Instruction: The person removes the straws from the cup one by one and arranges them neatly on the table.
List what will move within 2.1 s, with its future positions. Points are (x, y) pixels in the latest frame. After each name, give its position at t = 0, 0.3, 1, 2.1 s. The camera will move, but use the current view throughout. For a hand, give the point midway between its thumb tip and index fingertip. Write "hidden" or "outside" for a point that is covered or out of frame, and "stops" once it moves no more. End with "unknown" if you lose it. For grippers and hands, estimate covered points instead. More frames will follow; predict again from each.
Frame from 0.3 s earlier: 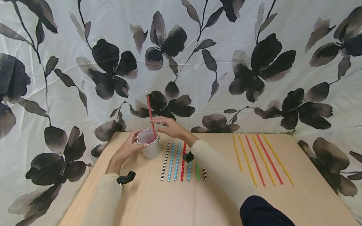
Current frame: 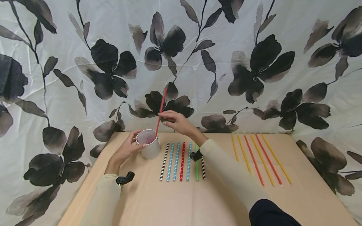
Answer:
plain red straw: (161, 111) (172, 109) (208, 127) (279, 152)
right hand: (160, 120) (172, 112) (205, 125) (274, 145)

